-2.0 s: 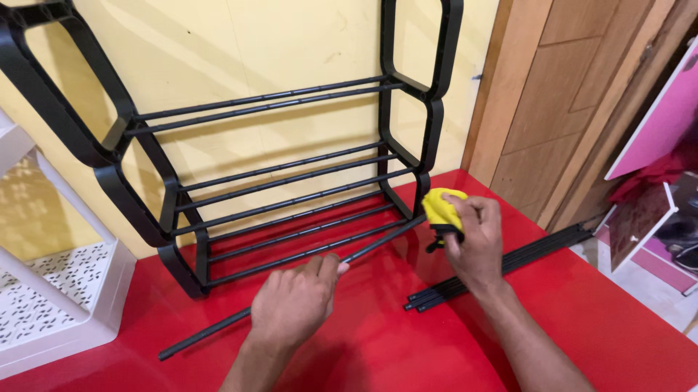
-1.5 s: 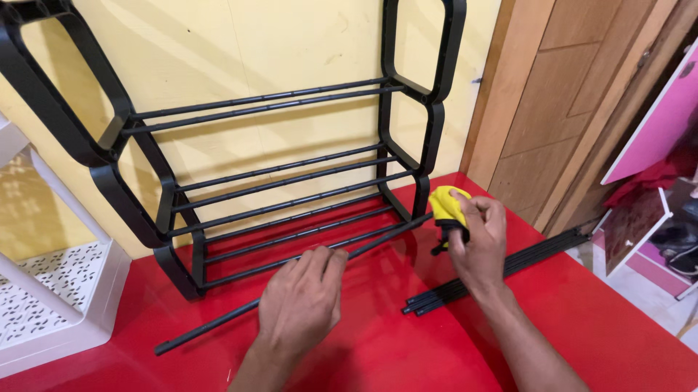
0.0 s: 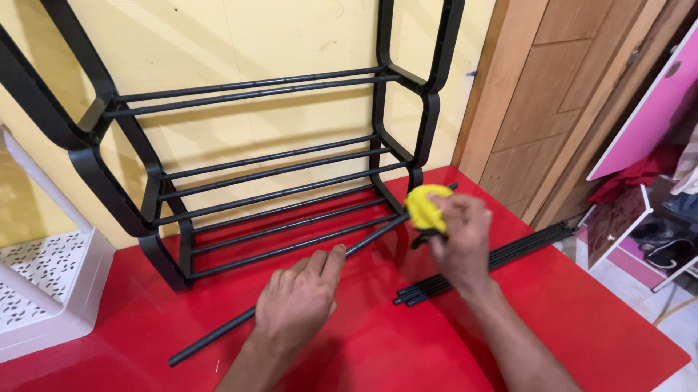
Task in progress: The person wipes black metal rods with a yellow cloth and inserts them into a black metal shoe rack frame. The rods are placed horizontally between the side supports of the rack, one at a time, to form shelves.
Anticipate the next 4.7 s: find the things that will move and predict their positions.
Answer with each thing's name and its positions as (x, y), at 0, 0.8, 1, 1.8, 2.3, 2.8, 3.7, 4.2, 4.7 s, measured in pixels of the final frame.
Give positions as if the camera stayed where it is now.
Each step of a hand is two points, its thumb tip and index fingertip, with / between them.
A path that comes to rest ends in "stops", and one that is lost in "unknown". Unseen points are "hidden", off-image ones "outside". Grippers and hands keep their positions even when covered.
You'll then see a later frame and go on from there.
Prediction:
yellow and black cloth: (426, 211) (388, 236) (391, 238) (423, 217) (416, 219) (406, 230) (388, 243) (378, 252) (382, 249)
black metal rod: (322, 270) (320, 273) (326, 270) (372, 241) (376, 239) (365, 237) (371, 237) (369, 245) (372, 243)
left hand: (323, 286)/(335, 247) (328, 290)/(339, 249) (331, 287)/(348, 247) (325, 278)/(331, 256) (335, 279)/(346, 244) (319, 270)/(332, 241) (333, 251)/(334, 235) (346, 260)/(344, 244) (352, 261)/(346, 245)
right hand: (428, 226)/(430, 197) (399, 250)/(390, 220) (395, 244)/(390, 216) (425, 225)/(423, 192) (419, 233)/(415, 194) (421, 243)/(403, 204) (398, 258)/(388, 215) (386, 263)/(378, 222) (386, 259)/(382, 219)

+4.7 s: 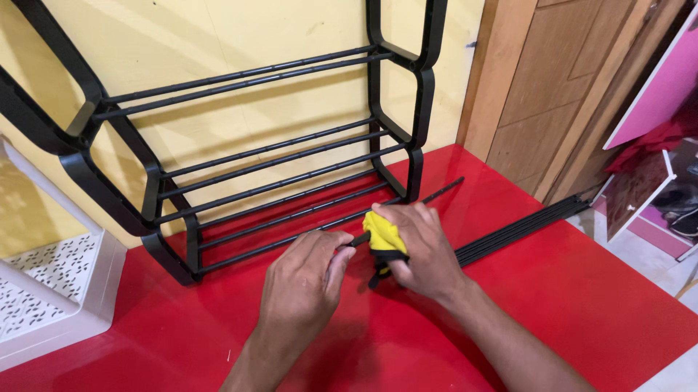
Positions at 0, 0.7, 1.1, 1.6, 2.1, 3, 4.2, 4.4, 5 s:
yellow and black cloth: (384, 237) (398, 218) (379, 237) (379, 235) (382, 235) (393, 221) (415, 219) (397, 235) (426, 221)
black metal rod: (373, 233) (382, 226) (379, 227) (379, 227) (379, 231) (373, 231) (328, 235) (308, 272) (232, 241)
left hand: (352, 252)/(345, 236) (357, 253)/(346, 251) (355, 251)/(344, 255) (354, 252)/(343, 255) (354, 260)/(349, 247) (350, 262)/(350, 234) (325, 253)/(313, 232) (341, 265)/(345, 237) (273, 216)/(252, 225)
right hand: (390, 248)/(382, 207) (404, 236)/(394, 192) (391, 244)/(378, 205) (387, 248)/(377, 203) (386, 253)/(373, 207) (399, 241)/(385, 197) (410, 225)/(409, 199) (391, 243)/(387, 211) (427, 236)/(422, 195)

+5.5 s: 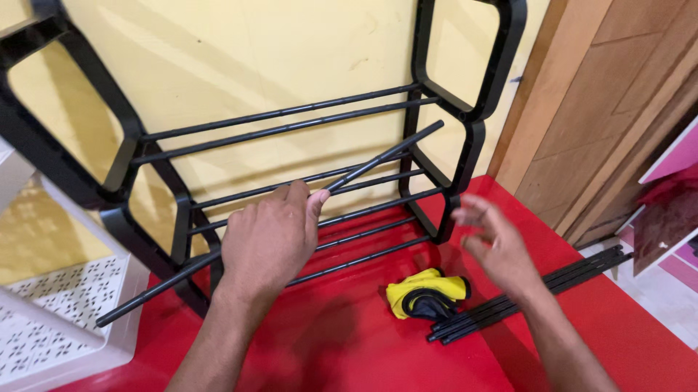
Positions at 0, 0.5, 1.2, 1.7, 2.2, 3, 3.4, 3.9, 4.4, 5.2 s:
black metal rod: (284, 218) (291, 189) (290, 185) (290, 181) (296, 182) (294, 158) stops
left hand: (324, 197)/(298, 206) (340, 171)/(314, 181) (344, 161)/(321, 175) (348, 155)/(325, 168) (351, 155)/(329, 171) outside (31, 187)/(91, 179) (36, 186)/(88, 182) (19, 178)/(83, 177) outside/(76, 171)
right hand: (462, 241)/(462, 197) (453, 145)/(464, 104) (453, 141)/(461, 104) (453, 143)/(462, 103) (458, 146)/(467, 104) (411, 140)/(423, 93) (164, 213)/(144, 176) (128, 213)/(130, 204) (135, 208)/(133, 204) (137, 210)/(132, 208)

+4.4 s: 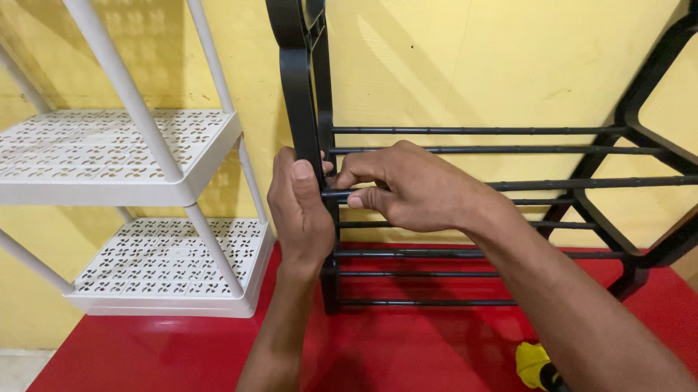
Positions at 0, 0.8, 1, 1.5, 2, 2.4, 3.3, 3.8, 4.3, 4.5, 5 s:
left hand: (299, 159)/(318, 165) (279, 122)/(320, 159) (281, 122)/(320, 161) (282, 122)/(320, 163) (279, 124)/(319, 163) (283, 126)/(318, 164) (280, 125)/(317, 164) (285, 127)/(317, 162) (306, 150)/(329, 155) (337, 170)/(330, 155) (292, 119)/(304, 125)
right hand: (350, 203)/(343, 197) (352, 205)/(345, 201) (357, 202)/(345, 200) (356, 204)/(344, 194) (353, 202)/(342, 192) (357, 193)/(341, 189) (341, 187)/(336, 177) (340, 182)/(337, 179) (484, 154)/(478, 140) (616, 145)/(609, 137) outside

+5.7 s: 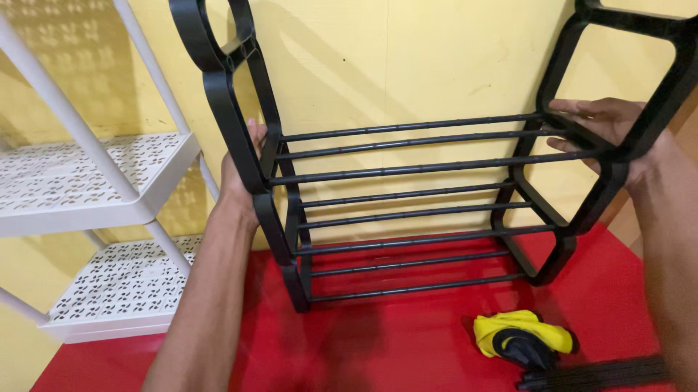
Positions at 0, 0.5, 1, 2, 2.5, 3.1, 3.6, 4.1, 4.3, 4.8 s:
yellow and black cloth: (523, 339) (523, 339) (523, 339) (523, 339) (523, 339) (499, 330) (611, 302) (642, 305) (597, 302) (468, 324)
black metal rod: hidden hidden hidden hidden hidden hidden hidden (634, 349) (573, 326) (551, 319)
left hand: (250, 120)/(276, 126) (261, 132)/(275, 127) (256, 156)/(270, 158) (270, 219)/(284, 215) (265, 258)/(286, 251) (334, 312)/(326, 295) (525, 367)/(522, 352) (499, 336)/(494, 327) (464, 316)/(459, 307) (434, 317)/(436, 304)
right hand: (604, 103)/(564, 105) (595, 103)/(567, 119) (596, 129)/(557, 134) (555, 191)/(525, 196) (549, 233)/(519, 238) (505, 348)/(509, 301) (624, 302)/(614, 286) (666, 308)/(655, 291) (606, 317)/(617, 298) (478, 340)/(471, 316)

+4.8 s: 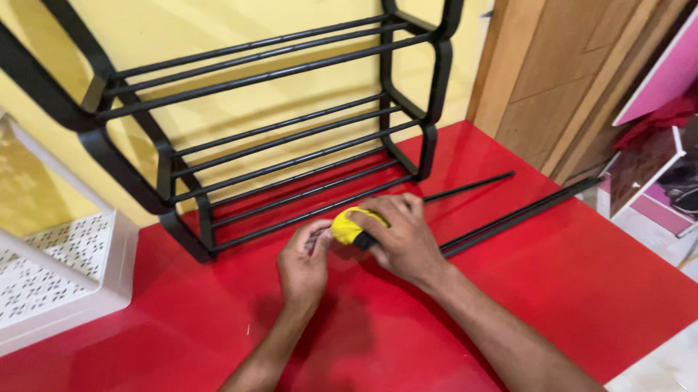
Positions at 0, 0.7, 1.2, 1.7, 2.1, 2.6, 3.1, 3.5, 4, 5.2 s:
yellow and black cloth: (357, 228) (355, 237) (365, 224) (357, 231) (355, 235) (356, 235) (371, 222) (373, 221) (363, 231) (362, 230)
black metal rod: (420, 201) (413, 208) (402, 197) (402, 197) (401, 198) (401, 197) (403, 196) (404, 195) (400, 199) (393, 201)
left hand: (329, 232)/(329, 221) (337, 235)/(320, 223) (340, 241)/(323, 225) (341, 242)/(324, 226) (340, 243)/(327, 229) (340, 244)/(331, 232) (341, 244)/(331, 233) (344, 243)/(333, 230) (338, 240)/(335, 232) (328, 235)/(331, 232)
right hand: (363, 237)/(349, 214) (369, 256)/(351, 231) (375, 244)/(367, 220) (370, 250)/(362, 224) (370, 251)/(360, 224) (368, 250)/(361, 224) (376, 240)/(373, 211) (379, 241)/(375, 214) (369, 252)/(366, 222) (368, 254)/(365, 225)

